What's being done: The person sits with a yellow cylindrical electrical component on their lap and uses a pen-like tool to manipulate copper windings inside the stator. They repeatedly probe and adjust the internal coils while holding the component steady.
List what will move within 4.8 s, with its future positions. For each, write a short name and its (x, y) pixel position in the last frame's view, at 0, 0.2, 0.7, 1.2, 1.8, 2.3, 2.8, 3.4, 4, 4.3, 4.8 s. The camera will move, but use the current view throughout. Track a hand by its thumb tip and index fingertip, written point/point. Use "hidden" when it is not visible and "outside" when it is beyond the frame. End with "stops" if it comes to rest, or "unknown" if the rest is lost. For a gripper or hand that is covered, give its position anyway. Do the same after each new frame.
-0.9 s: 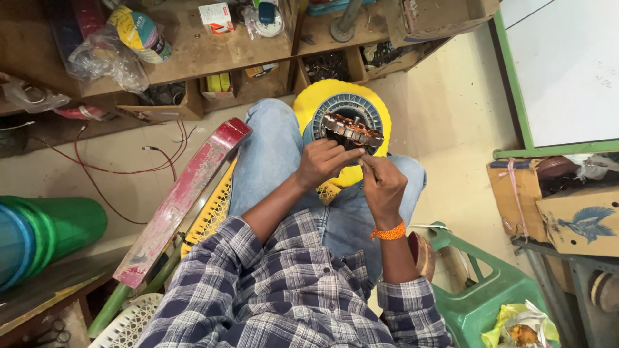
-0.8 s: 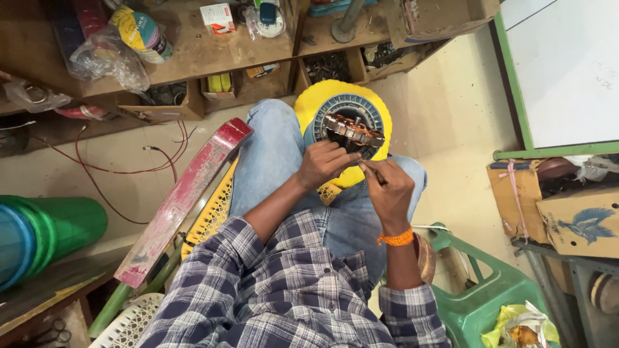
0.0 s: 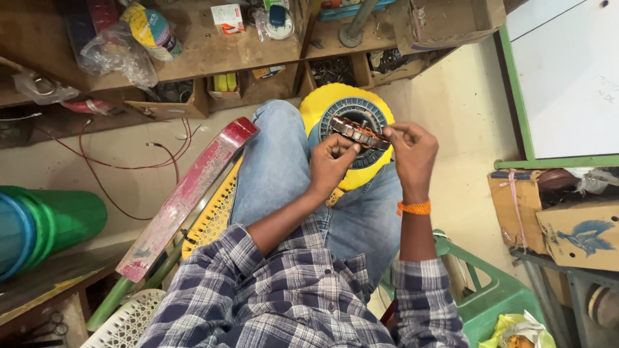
thin copper winding wire: (384, 131) (383, 148) (370, 161) (374, 167) (380, 127) (368, 154) (371, 167) (390, 134) (371, 164) (375, 162) (381, 124)
left hand: (358, 147)/(354, 150) (364, 155)/(362, 149) (359, 157)/(373, 149) (365, 157)/(360, 157) (361, 145)/(357, 150) (359, 149)/(357, 149) (358, 154)/(357, 149) (360, 145)/(357, 149) (364, 163)/(372, 153) (362, 156)/(359, 152) (361, 145)/(359, 148)
right hand: (385, 130)/(387, 129) (386, 149)/(388, 149) (371, 165)/(374, 163) (376, 169)/(380, 166) (383, 125)/(384, 126) (371, 158)/(375, 156) (372, 169)/(377, 167) (390, 133)/(393, 132) (371, 166)/(376, 165) (377, 164)/(382, 162) (381, 124)/(384, 123)

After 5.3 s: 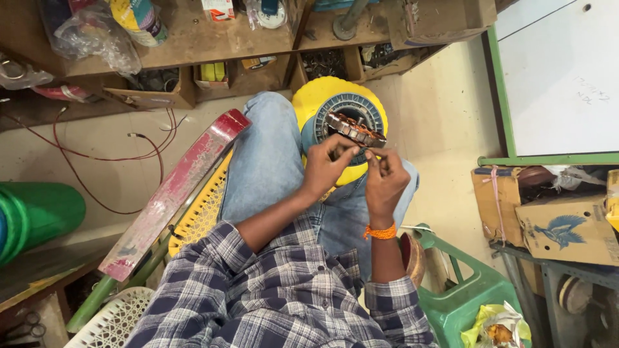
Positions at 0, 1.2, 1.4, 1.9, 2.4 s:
thin copper winding wire: (367, 151) (384, 122) (386, 135) (366, 157) (357, 130)
right hand: (369, 153)/(373, 153) (383, 123)/(387, 121) (386, 134)/(389, 134) (367, 159)/(371, 157) (362, 133)/(365, 130)

